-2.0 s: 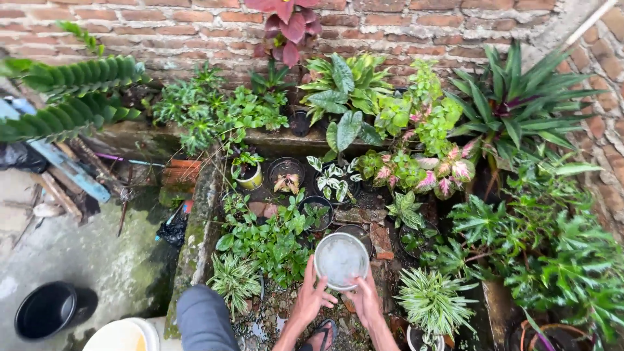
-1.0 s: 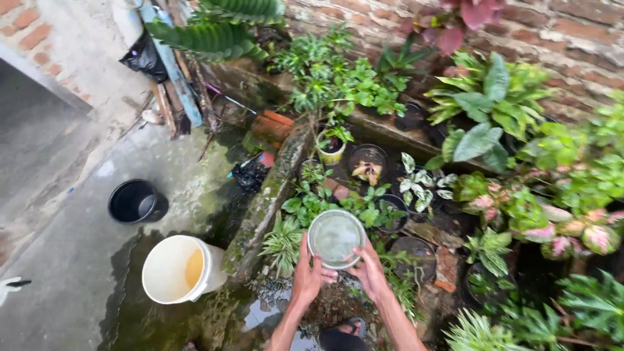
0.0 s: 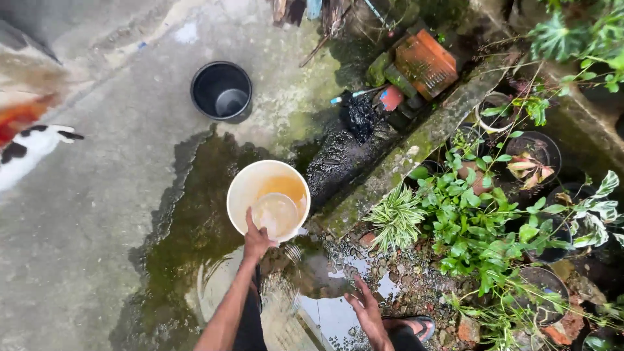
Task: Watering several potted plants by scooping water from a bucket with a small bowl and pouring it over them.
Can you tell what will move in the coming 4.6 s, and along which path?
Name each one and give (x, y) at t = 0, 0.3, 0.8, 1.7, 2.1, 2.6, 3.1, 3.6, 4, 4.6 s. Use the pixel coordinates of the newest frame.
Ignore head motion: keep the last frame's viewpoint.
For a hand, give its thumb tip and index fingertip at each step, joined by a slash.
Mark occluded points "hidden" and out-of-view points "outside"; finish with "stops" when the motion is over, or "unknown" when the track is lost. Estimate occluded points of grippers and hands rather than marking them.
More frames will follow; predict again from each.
clear plastic bowl: (275, 215) (270, 204) (272, 204) (276, 197) (284, 203) (290, 217) (387, 294) (501, 331) (566, 333) (579, 336)
left hand: (265, 229)/(249, 208) (258, 214)/(245, 196) (270, 211)/(263, 206) (287, 214)/(287, 195) (273, 211)/(267, 196) (276, 230)/(266, 206) (363, 295)/(366, 259) (492, 335)/(483, 336) outside outside/(558, 349)
right hand: (349, 294)/(357, 272) (333, 291)/(340, 272) (328, 297)/(332, 281) (308, 225)/(316, 201) (306, 232)/(319, 207) (323, 241)/(337, 217) (409, 305)/(405, 283) outside/(520, 340) outside/(572, 345) outside/(573, 350)

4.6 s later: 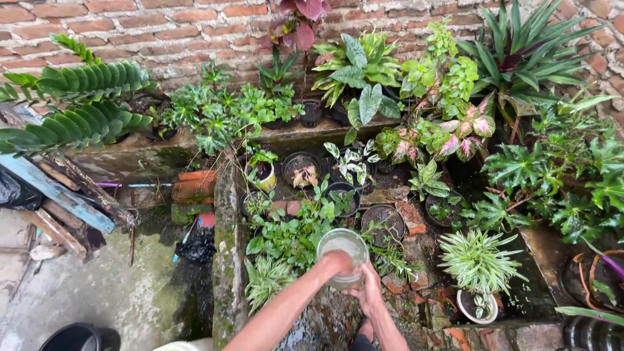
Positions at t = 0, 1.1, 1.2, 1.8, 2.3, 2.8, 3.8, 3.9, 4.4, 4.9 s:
clear plastic bowl: (342, 256) (353, 244) (351, 244) (337, 261) (346, 248) (356, 240) (365, 233) (362, 229) (362, 224) (362, 224)
left hand: (358, 268)/(345, 273) (364, 257)/(356, 263) (355, 256)/(350, 261) (346, 270)/(339, 273) (323, 173)/(319, 162) (363, 255)/(361, 257) (374, 227)/(373, 229) (354, 191)/(359, 193) (366, 239)/(362, 240) (319, 157)/(316, 153)
right hand: (357, 269)/(354, 263) (371, 252)/(365, 249) (368, 253)/(364, 246) (351, 274)/(349, 263) (362, 256)/(365, 241) (373, 250)/(369, 243) (380, 241)/(377, 230) (379, 240)/(376, 229) (377, 234)/(374, 225) (375, 235)/(374, 223)

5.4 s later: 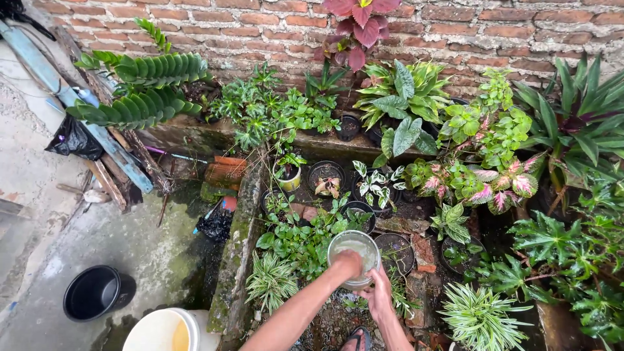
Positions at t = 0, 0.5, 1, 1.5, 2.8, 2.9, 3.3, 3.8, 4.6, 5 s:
clear plastic bowl: (354, 258) (348, 252) (334, 255) (336, 248) (341, 259) stops
left hand: (356, 274)/(350, 273) (314, 171)/(317, 177) (341, 269)/(338, 267) (302, 176)/(305, 173) (346, 267)/(341, 268) (347, 267)/(344, 267) (300, 165)/(305, 170) (341, 260)/(338, 263) (345, 233)/(346, 240) (349, 260)/(350, 263)
right hand: (366, 274)/(372, 259) (358, 266)/(364, 251) (347, 266)/(356, 251) (348, 263)/(357, 245) (353, 271)/(362, 256) (353, 271)/(362, 256) (355, 267)/(364, 250) stops

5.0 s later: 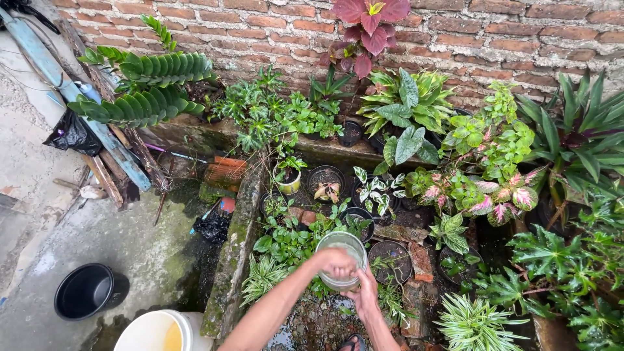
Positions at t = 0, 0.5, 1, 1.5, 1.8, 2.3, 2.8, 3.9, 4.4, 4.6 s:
clear plastic bowl: (341, 260) (340, 257) (342, 261) (341, 260) (340, 262) (349, 253) (347, 277) (335, 279) (335, 282) (334, 290)
left hand: (350, 266)/(352, 269) (335, 233)/(336, 234) (350, 256)/(349, 262) (341, 245)/(345, 242) (346, 268)/(342, 273) (342, 186)/(335, 172) (354, 285)/(351, 290) (340, 285)/(339, 288) (334, 279)/(337, 278) (345, 305)/(342, 308)
right hand: (354, 270)/(362, 258) (352, 270)/(363, 253) (354, 273)/(364, 258) (354, 273)/(365, 255) (353, 274)/(364, 258) (358, 271)/(369, 251) (359, 289)/(363, 276) (347, 292)/(351, 278) (347, 296)/(357, 277) (346, 306)/(358, 285)

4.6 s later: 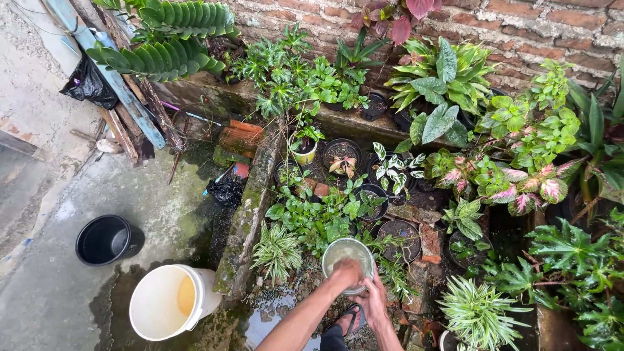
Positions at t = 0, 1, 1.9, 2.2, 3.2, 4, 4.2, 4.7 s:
clear plastic bowl: (348, 265) (350, 272) (372, 293) (372, 297) (354, 307) (352, 312) (355, 306) (363, 309)
left hand: (356, 280)/(354, 283) (356, 283)/(348, 283) (373, 298)/(374, 301) (384, 303)/(386, 307) (372, 289)/(377, 296) (353, 329)/(345, 329) (360, 317)/(361, 321) (351, 277)/(353, 278)
right hand: (359, 282)/(372, 262) (362, 288)/(373, 272) (380, 314)/(392, 298) (381, 317)/(387, 302) (362, 329)/(371, 310) (358, 331)/(368, 313) (362, 328)/(371, 310) (369, 332)/(387, 315)

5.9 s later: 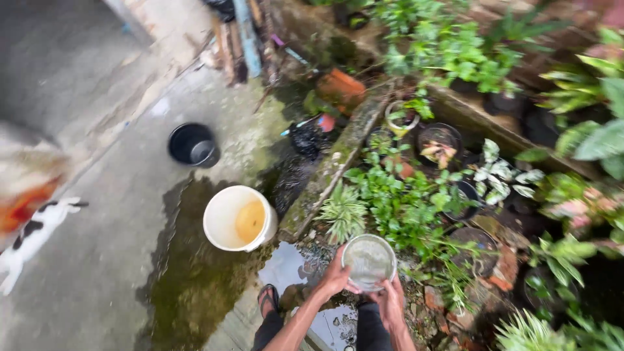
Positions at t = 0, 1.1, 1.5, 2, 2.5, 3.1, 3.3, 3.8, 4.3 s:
clear plastic bowl: (369, 262) (241, 228) (249, 218) (252, 227) (244, 215) (360, 275) (386, 278) (407, 266) (415, 269)
left hand: (351, 268)/(347, 244) (241, 227)/(237, 221) (262, 218)/(257, 207) (244, 233)/(238, 218) (233, 228)/(224, 210) (342, 281)/(343, 251) (379, 261)/(372, 247) (424, 260)/(420, 256) (426, 288)/(410, 276)

